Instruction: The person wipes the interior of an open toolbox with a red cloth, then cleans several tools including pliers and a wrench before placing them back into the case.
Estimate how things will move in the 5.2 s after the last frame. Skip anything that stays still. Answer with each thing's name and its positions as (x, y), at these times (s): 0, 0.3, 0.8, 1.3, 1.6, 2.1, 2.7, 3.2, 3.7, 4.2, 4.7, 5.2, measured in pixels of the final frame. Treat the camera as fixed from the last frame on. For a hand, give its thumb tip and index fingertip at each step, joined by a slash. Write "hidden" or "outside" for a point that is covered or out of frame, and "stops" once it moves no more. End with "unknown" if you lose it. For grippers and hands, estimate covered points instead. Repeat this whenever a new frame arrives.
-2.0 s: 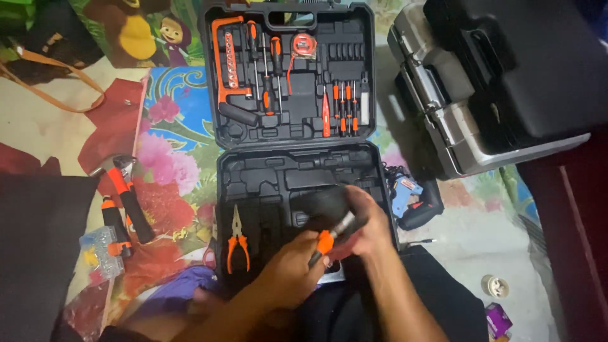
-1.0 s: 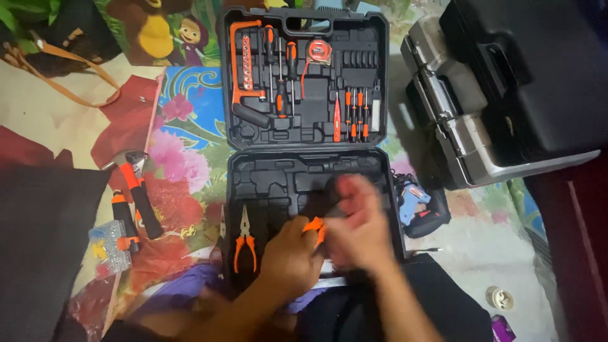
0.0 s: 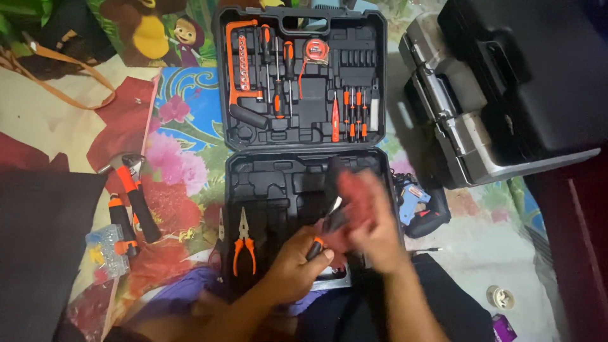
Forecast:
orange-handled combination pliers: (320, 237) (320, 240) (320, 232) (311, 219) (316, 216) (254, 213) (239, 209) (286, 223) (282, 214) (271, 208) (283, 207) (287, 210)
red and black cloth: (350, 204) (336, 221) (339, 206) (347, 220) (333, 233) (285, 236) (287, 235) (306, 221) (316, 211) (322, 216) (294, 212) (291, 210)
left hand: (328, 255)/(330, 249) (325, 260)/(317, 254) (316, 253)/(312, 238) (326, 250)/(311, 234) (312, 251)/(315, 238) (262, 196)/(265, 197) (231, 209)/(238, 194) (291, 205)/(288, 226) (272, 196)/(278, 210) (263, 201)/(269, 198) (277, 230)/(274, 205) (276, 201)/(288, 197)
right hand: (350, 211)/(361, 176) (331, 204)/(331, 207) (348, 207)/(349, 191) (358, 204)/(357, 181) (315, 222)/(327, 189) (274, 263)/(275, 212) (279, 252)/(280, 228) (296, 235)/(304, 202) (318, 219)/(312, 198) (319, 218)/(326, 196) (290, 235)/(293, 209) (295, 236)/(289, 215)

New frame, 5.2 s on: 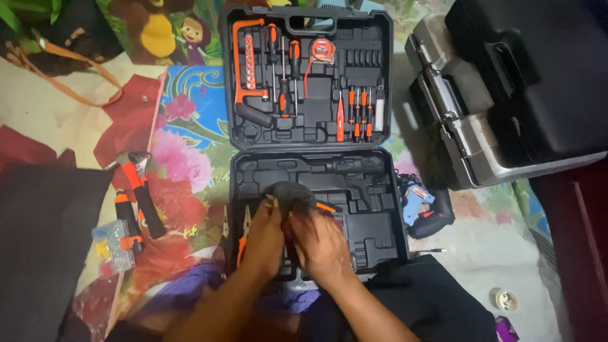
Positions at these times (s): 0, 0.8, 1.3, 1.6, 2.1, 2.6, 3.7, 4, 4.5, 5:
orange-handled combination pliers: (290, 209) (288, 206) (305, 216) (302, 224) (297, 238) (311, 251) (321, 283) (309, 247) (280, 225) (251, 189)
red and black cloth: (295, 209) (303, 217) (317, 235) (304, 201) (304, 202) (360, 211) (335, 221) (335, 205) (366, 213) (366, 213)
left hand: (280, 200)/(291, 197) (281, 199)/(274, 199) (297, 209)/(294, 220) (288, 210)/(295, 226) (284, 202)/(302, 252) (333, 262)/(316, 259) (339, 269)/(342, 268) (327, 249)/(319, 241) (288, 215)/(282, 221) (226, 171)/(233, 180)
right hand: (298, 235)/(293, 214) (302, 234)/(304, 208) (329, 207)/(327, 200) (318, 225)/(324, 196) (327, 219)/(321, 196) (376, 196)/(366, 184) (353, 194)/(347, 213) (346, 216)/(336, 201) (331, 210)/(338, 190) (261, 196)/(264, 188)

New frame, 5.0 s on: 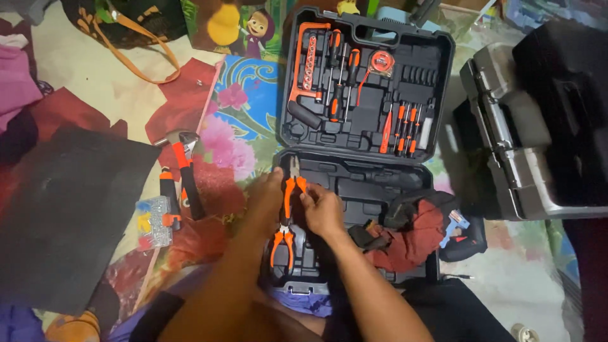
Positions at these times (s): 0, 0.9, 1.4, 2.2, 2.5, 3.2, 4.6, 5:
red and black cloth: (409, 234) (409, 234) (409, 234) (412, 240) (410, 237) (409, 233) (408, 252) (405, 230)
adjustable wrench with orange and black handle: (188, 149) (188, 149) (188, 149) (188, 149) (189, 176) (193, 169) hidden (374, 256)
claw hammer with orange and black handle: (185, 174) (185, 174) (185, 174) (187, 177) (173, 177) (185, 174) stops
left hand: (279, 166)/(279, 175) (276, 195)/(273, 194) (283, 189)/(273, 191) (206, 196)/(182, 192) (182, 195)/(167, 186) (206, 183)/(182, 174) (349, 236)/(366, 239) (369, 258)/(370, 270)
right hand: (301, 195)/(304, 188) (298, 202)/(296, 203) (304, 200)/(308, 199) (383, 245)/(417, 216) (387, 242)/(414, 216) (406, 239)/(410, 230) (374, 253)/(385, 226) (427, 213)/(425, 216)

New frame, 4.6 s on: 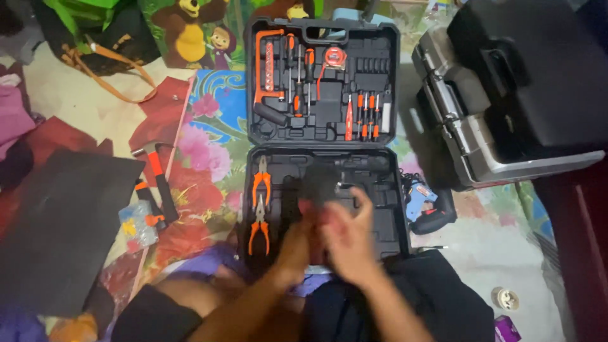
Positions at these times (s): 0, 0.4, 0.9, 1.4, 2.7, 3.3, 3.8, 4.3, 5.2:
red and black cloth: (318, 199) (349, 198) (344, 234) (322, 219) (366, 222) (351, 207) (347, 220) (354, 224) (323, 212)
adjustable wrench with orange and black handle: hidden (340, 233) (335, 252) hidden (345, 233) (334, 230) (335, 227) (340, 232) (316, 229)
left hand: (312, 216)/(332, 218) (337, 235)/(340, 247) (339, 255)/(333, 244) (325, 248)/(331, 235) (338, 257)/(343, 230) (332, 243)/(336, 229) (332, 244)/(338, 227) (338, 247)/(343, 228) (304, 200)/(307, 205)
right hand: (331, 225)/(342, 202) (382, 187)/(383, 190) (347, 201)/(347, 203) (323, 217)/(327, 204) (377, 186)/(368, 198) (339, 196)/(345, 199) (339, 195)/(343, 202) (359, 184)/(368, 205) (300, 233)/(319, 188)

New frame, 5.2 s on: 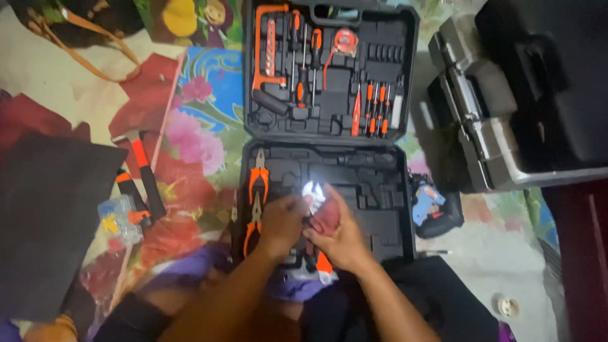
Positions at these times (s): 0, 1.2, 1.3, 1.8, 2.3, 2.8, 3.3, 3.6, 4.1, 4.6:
red and black cloth: (327, 215) (323, 204) (317, 210) (308, 251) (343, 205) (324, 217) (377, 212) (310, 220) (373, 204) (299, 236)
adjustable wrench with orange and black handle: (318, 233) (304, 222) (305, 210) (270, 210) (325, 265) (313, 262) (313, 260) (312, 267) (314, 246) (282, 216)
left hand: (307, 201)/(309, 206) (284, 182)/(310, 188) (294, 195)/(310, 197) (233, 168)/(270, 170) (316, 219)/(333, 221) (292, 196)/(335, 207) (296, 200)/(346, 217) (285, 206)/(331, 210) (294, 195)/(333, 205) (256, 173)/(272, 176)
right hand: (301, 236)/(323, 188) (339, 230)/(344, 190) (305, 234)/(319, 199) (312, 264)/(315, 252) (349, 209)/(357, 189) (330, 225)/(336, 200) (407, 189)/(393, 186) (307, 224)/(314, 203) (390, 193)/(385, 181) (307, 251)/(302, 231)

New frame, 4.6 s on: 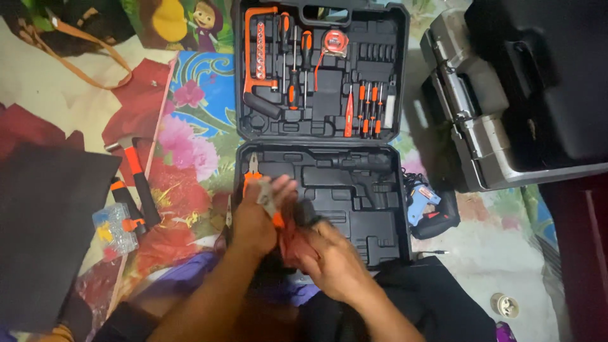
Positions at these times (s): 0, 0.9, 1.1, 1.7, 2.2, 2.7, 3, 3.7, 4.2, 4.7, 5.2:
red and black cloth: (296, 240) (306, 282) (297, 277) (391, 193) (389, 207) stops
adjustable wrench with orange and black handle: (278, 220) (261, 227) (267, 233) (252, 221) (283, 227) stops
left hand: (251, 179)/(267, 181) (211, 178)/(247, 186) (233, 184)/(252, 202) (226, 159)/(245, 181) (275, 194)/(275, 180) (276, 195)/(274, 198) (275, 204)/(276, 196) (279, 202)/(270, 201) (286, 199)/(273, 197) stops
right hand: (304, 255)/(297, 235) (300, 269)/(296, 269) (286, 257)/(285, 256) (346, 231)/(370, 192) (286, 247)/(285, 245) (280, 245)/(285, 237) (275, 251)/(281, 229) (274, 246)/(283, 216) (279, 252)/(286, 220) (278, 247)/(285, 220) (281, 248)/(282, 221)

